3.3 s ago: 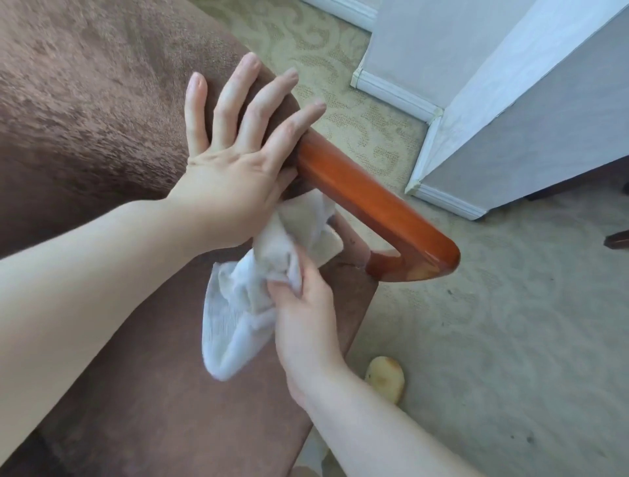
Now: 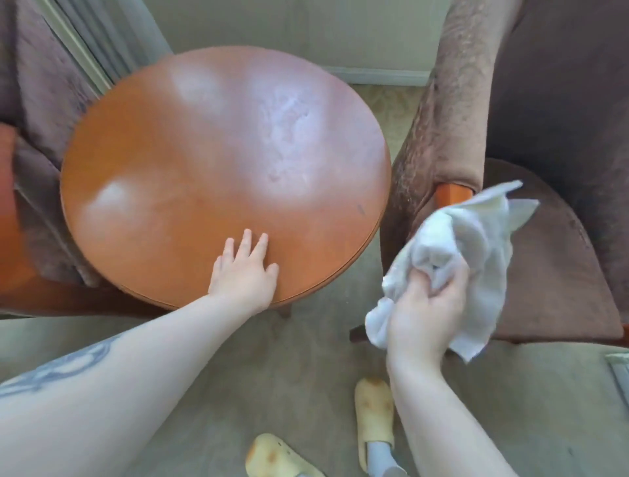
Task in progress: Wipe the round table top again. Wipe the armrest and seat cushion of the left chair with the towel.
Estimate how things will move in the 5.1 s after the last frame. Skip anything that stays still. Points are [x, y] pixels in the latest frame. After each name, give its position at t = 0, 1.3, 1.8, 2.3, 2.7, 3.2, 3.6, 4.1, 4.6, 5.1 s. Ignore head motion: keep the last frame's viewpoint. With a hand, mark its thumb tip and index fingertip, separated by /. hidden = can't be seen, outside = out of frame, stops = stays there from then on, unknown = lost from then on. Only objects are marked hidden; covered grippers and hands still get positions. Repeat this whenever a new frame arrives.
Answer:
white towel: [462, 251] [153, 124] [237, 57] [319, 81] [203, 192] [266, 188] [227, 192] [30, 128] outside outside
left hand: [273, 258]/[264, 227] [162, 209]/[95, 159] [150, 203]/[96, 139] [146, 211]/[98, 142] [153, 212]/[100, 139] [214, 183]/[217, 153] [158, 199]/[164, 163] outside outside outside
right hand: [407, 258]/[421, 239] [160, 167]/[148, 142] [195, 82]/[205, 61] [305, 110]/[314, 76] [226, 249]/[192, 214] [264, 241]/[243, 200] [200, 240]/[189, 204] [31, 112]/[30, 117] outside outside

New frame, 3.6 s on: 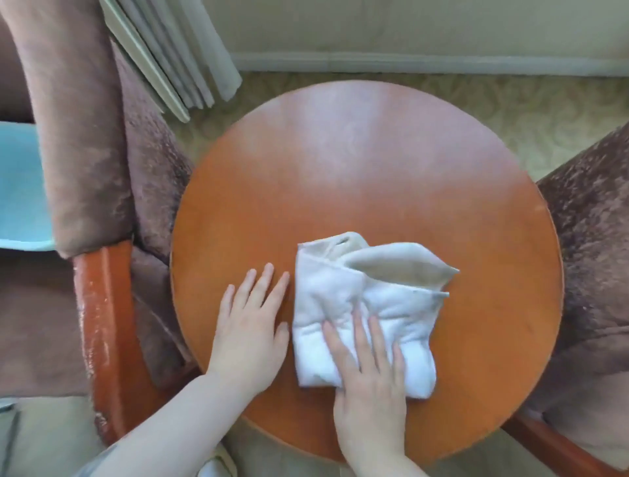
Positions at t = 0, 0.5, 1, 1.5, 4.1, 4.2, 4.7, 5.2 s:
white towel: [366, 305] [147, 243] [80, 261] [96, 372] [92, 408] [89, 378] [90, 318] outside
left hand: [284, 313]/[286, 264] [53, 237]/[89, 191] [59, 222]/[107, 187] [117, 296]/[115, 226] [60, 382]/[105, 356] [63, 378]/[104, 347] [23, 367]/[39, 366] outside
right hand: [339, 372]/[323, 322] [148, 224]/[147, 230] [81, 315]/[53, 259] [91, 440]/[62, 389] [92, 413]/[105, 392] [64, 416]/[83, 378] [112, 365]/[97, 337] outside

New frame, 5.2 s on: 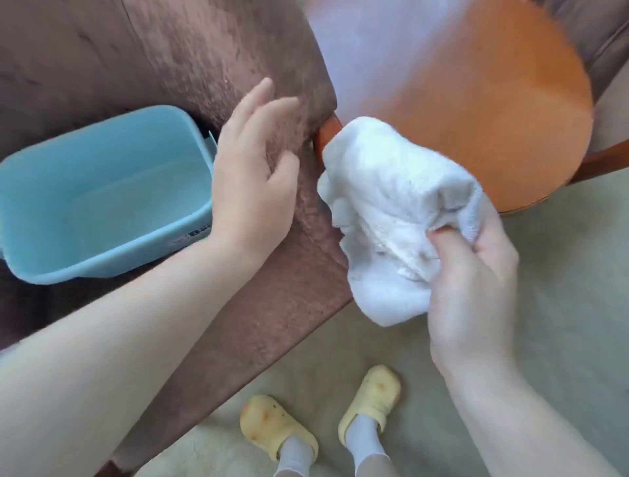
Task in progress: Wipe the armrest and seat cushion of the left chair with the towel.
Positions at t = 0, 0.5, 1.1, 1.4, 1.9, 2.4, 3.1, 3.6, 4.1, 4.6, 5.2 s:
white towel: [398, 211] [399, 225] [254, 254] [207, 343] outside outside outside [79, 468] outside outside outside
left hand: [276, 155]/[290, 99] [344, 204]/[384, 164] [118, 324]/[126, 299] [113, 347]/[111, 313] outside outside outside outside outside outside outside
right hand: [434, 227]/[427, 178] [423, 270]/[418, 226] [267, 281]/[245, 237] [228, 327]/[188, 337] outside outside outside outside outside outside outside

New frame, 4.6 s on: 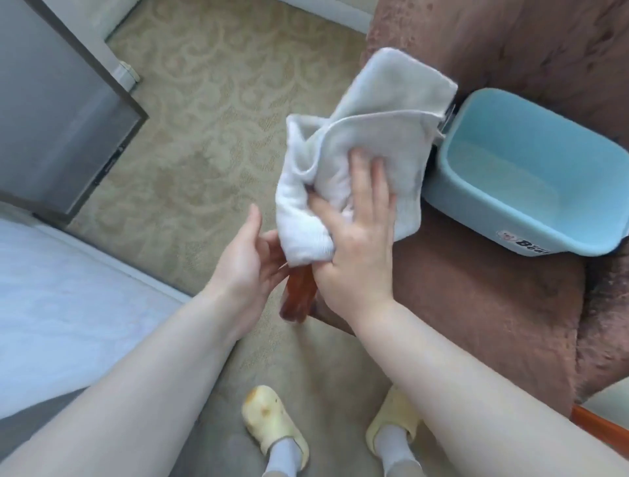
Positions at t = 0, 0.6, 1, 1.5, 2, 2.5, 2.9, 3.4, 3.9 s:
white towel: [354, 152] [302, 166] [268, 251] [276, 271] [292, 231] [350, 263] [364, 255] [342, 282] [569, 171]
left hand: [258, 204]/[312, 221] [255, 279]/[289, 279] [231, 293]/[274, 286] [255, 270]/[273, 281] [273, 276]/[298, 273] [296, 250]/[321, 265] [292, 243]/[326, 262] [291, 242]/[317, 266] [513, 113]/[479, 63]
right hand: [307, 231]/[298, 193] [294, 194]/[318, 194] [270, 272]/[285, 264] [266, 309]/[263, 294] [323, 246]/[307, 226] [315, 304]/[308, 308] [353, 274]/[367, 236] [321, 312]/[317, 293] [619, 121]/[573, 141]

